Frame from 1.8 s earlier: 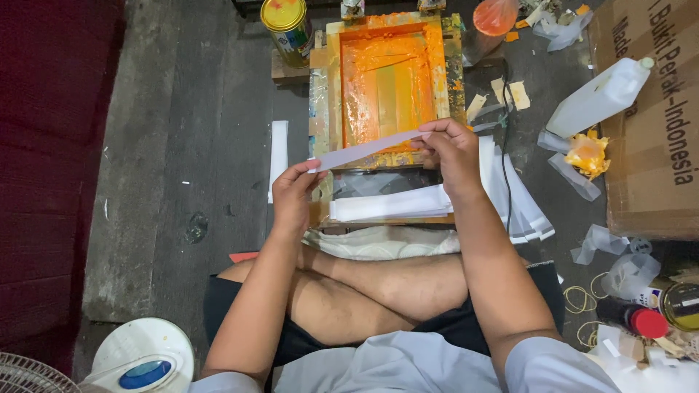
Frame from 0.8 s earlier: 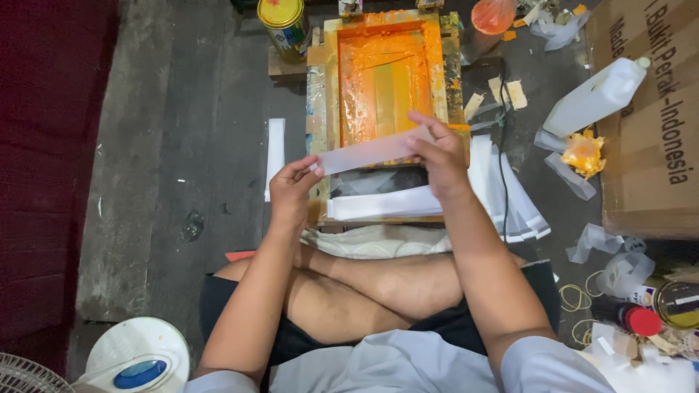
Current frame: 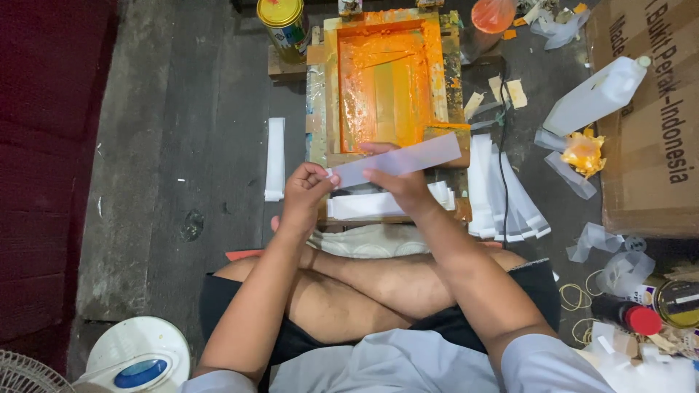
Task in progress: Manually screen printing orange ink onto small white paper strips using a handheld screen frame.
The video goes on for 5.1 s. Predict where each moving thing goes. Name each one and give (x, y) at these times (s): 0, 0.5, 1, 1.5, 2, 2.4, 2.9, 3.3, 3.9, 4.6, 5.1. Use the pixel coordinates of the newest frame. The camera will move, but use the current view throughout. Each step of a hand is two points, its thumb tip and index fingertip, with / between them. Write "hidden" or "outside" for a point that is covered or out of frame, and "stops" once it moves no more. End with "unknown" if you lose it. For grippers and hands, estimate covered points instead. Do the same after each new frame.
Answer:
white translucent paper strip: (394, 163) (396, 170) (390, 169) (367, 160) (335, 160) (302, 137) (302, 143) (304, 162) (290, 169) (275, 161) (275, 161)
left hand: (338, 178)/(327, 173) (352, 188)/(336, 186) (335, 181)/(321, 177) (312, 177)/(304, 172) (274, 192)/(279, 186) (248, 193)/(248, 182) (280, 195)/(286, 187) (278, 191)/(283, 189) (270, 182)/(266, 183) (331, 232)/(331, 229) (350, 229)/(347, 203)
right hand: (362, 177)/(363, 142) (354, 184)/(346, 174) (365, 172)/(357, 168) (399, 148)/(395, 137) (363, 160)/(363, 153) (282, 141)/(287, 147) (278, 131)/(277, 122) (281, 146)/(292, 130) (260, 163)/(257, 146) (430, 202)/(427, 184) (434, 208)/(429, 185)

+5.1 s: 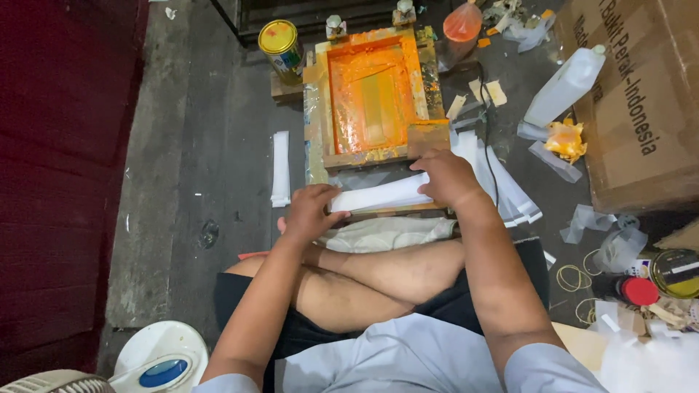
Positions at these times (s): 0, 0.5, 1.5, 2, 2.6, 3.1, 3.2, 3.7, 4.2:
white translucent paper strip: (380, 194) (378, 194) (372, 187) (358, 172) (357, 171) (356, 151) (356, 158) (376, 154) (388, 171)
left hand: (344, 214)/(340, 191) (345, 213)/(339, 192) (344, 199)/(343, 177) (313, 180)/(314, 165) (311, 170)/(306, 159) (360, 205)/(347, 167) (357, 204)/(346, 170) (359, 206)/(357, 181) (361, 216)/(364, 197)
right hand: (420, 190)/(414, 170) (422, 191)/(413, 174) (396, 192)/(388, 171) (395, 175)/(392, 167) (388, 185)/(383, 180) (348, 192)/(348, 178) (337, 191)/(341, 179) (362, 169)/(366, 159) (407, 135)/(412, 133)

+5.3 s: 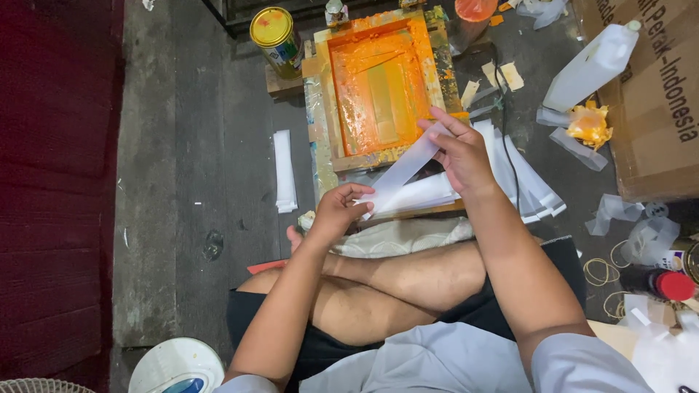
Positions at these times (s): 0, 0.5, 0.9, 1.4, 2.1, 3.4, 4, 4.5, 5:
white translucent paper strip: (404, 168) (406, 154) (403, 154) (402, 157) (380, 163) (374, 149) (415, 127) (389, 139) (389, 167)
wooden screen printing frame with orange ink: (381, 92) (381, 92) (381, 92) (381, 92) (381, 92) (385, 51) (376, 55) (371, 59) (372, 60)
left hand: (374, 208)/(370, 190) (369, 201)/(368, 179) (368, 204)/(368, 179) (366, 205)/(368, 178) (347, 204)/(349, 180) (373, 183)/(369, 160) (417, 177)/(411, 145) (406, 187)/(393, 162) (398, 184)/(385, 157)
right hand: (434, 134)/(436, 110) (397, 164)/(395, 147) (366, 194)/(365, 188) (405, 146)/(410, 147) (414, 157)/(430, 108) (435, 79)/(438, 50) (425, 79)/(427, 54) (424, 82)/(424, 60) (419, 93)/(426, 63)

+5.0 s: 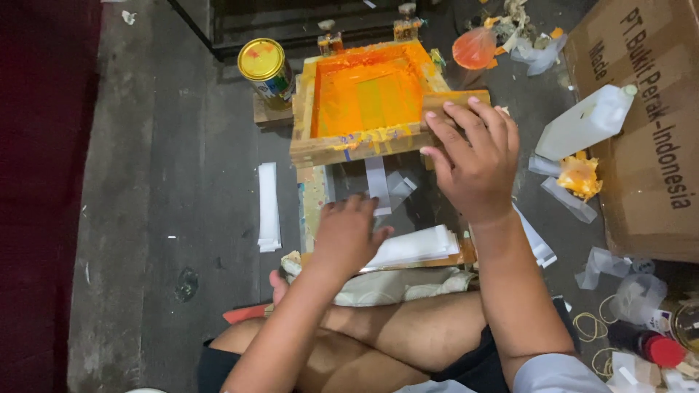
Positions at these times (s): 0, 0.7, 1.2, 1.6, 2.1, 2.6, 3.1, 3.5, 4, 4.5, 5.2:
wooden screen printing frame with orange ink: (367, 100) (369, 125) stops
wooden squeegee: (455, 108) (426, 173) (429, 179) (411, 137) (385, 121) (391, 177) (379, 120) (381, 158) (383, 137) (380, 137) (377, 127)
left hand: (388, 232)/(376, 200) (335, 202)/(311, 172) (347, 214)/(314, 172) (342, 201)/(316, 171) stops
right hand: (417, 145)/(426, 115) (416, 198)/(410, 154) (426, 198)/(414, 160) (406, 142)/(401, 138) (384, 131)/(361, 101) (386, 185)/(380, 182) (374, 131)/(364, 121) (379, 167)/(359, 141) (378, 150)/(370, 137) (371, 148)/(360, 120) (368, 136)/(365, 127)

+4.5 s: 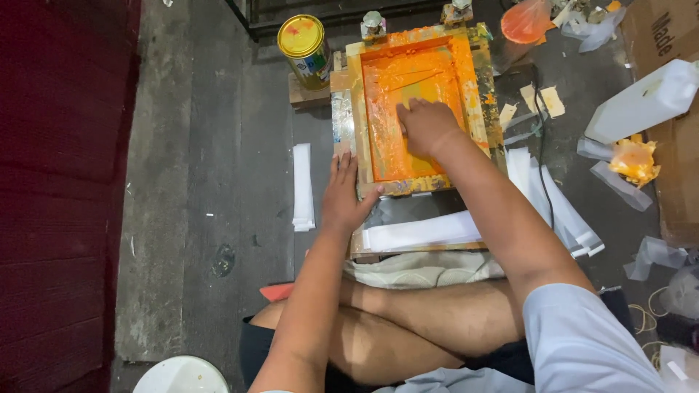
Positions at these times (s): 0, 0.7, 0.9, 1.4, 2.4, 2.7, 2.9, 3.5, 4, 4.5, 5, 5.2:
white translucent paper strip: (422, 194) (422, 194) (422, 194) (422, 194) (422, 194) (422, 194) (422, 194) (422, 194) (422, 194) (422, 194) (425, 171) (420, 172)
wooden screen printing frame with orange ink: (414, 112) (414, 112) (414, 112) (414, 112) (414, 112) (414, 112) (414, 112) (414, 112) (414, 112) (421, 107) (427, 103) (428, 103)
wooden squeegee: (422, 124) (421, 113) (419, 113) (423, 169) (427, 166) (456, 185) (480, 171) (478, 164) (478, 167) (490, 166) stops
left hand: (384, 188)/(356, 159) (382, 186)/(355, 158) (382, 187)/(355, 158) (382, 187)/(355, 157) (383, 185)/(356, 156) (383, 187)/(357, 157) (383, 187)/(357, 159) (392, 196)/(358, 157) (389, 198)/(358, 158) (386, 197)/(358, 160) (432, 207)/(427, 179) (427, 205)/(427, 186)
right hand: (412, 135)/(401, 106) (412, 122)/(408, 114) (412, 124)/(400, 98) (417, 181)/(420, 172) (418, 177)/(414, 167) (466, 195)/(448, 178) (485, 181)/(463, 153) (471, 179)/(447, 152) (461, 190)/(448, 154) (466, 178)/(469, 156) (470, 164)/(497, 129) (471, 164)/(496, 128)

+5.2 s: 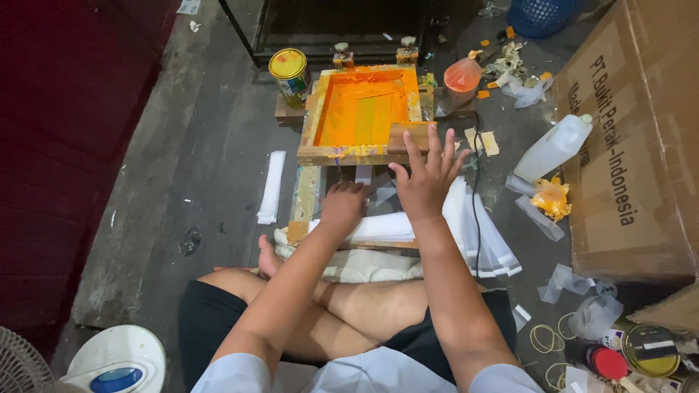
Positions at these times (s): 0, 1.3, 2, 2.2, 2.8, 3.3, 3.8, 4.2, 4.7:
white translucent paper strip: (363, 177) (329, 189) (359, 183) (346, 179) (345, 182) (347, 179) (346, 172) (348, 174) (353, 174)
wooden screen printing frame with orange ink: (363, 115) (359, 131) (356, 121) stops
left hand: (365, 205)/(368, 190) (288, 196)/(283, 191) (317, 199)/(315, 193) (310, 195)/(308, 189) (309, 196)/(309, 188) (308, 194)/(307, 182) (302, 192)/(301, 185) (297, 191)/(303, 177) (309, 191)/(306, 176)
right hand: (391, 165)/(404, 134) (386, 196)/(378, 166) (330, 196)/(343, 184) (346, 177)/(354, 178) (382, 171)/(379, 167) (391, 165)/(386, 158) (394, 160)/(388, 158) (394, 167)/(394, 154) (395, 159)/(394, 146)

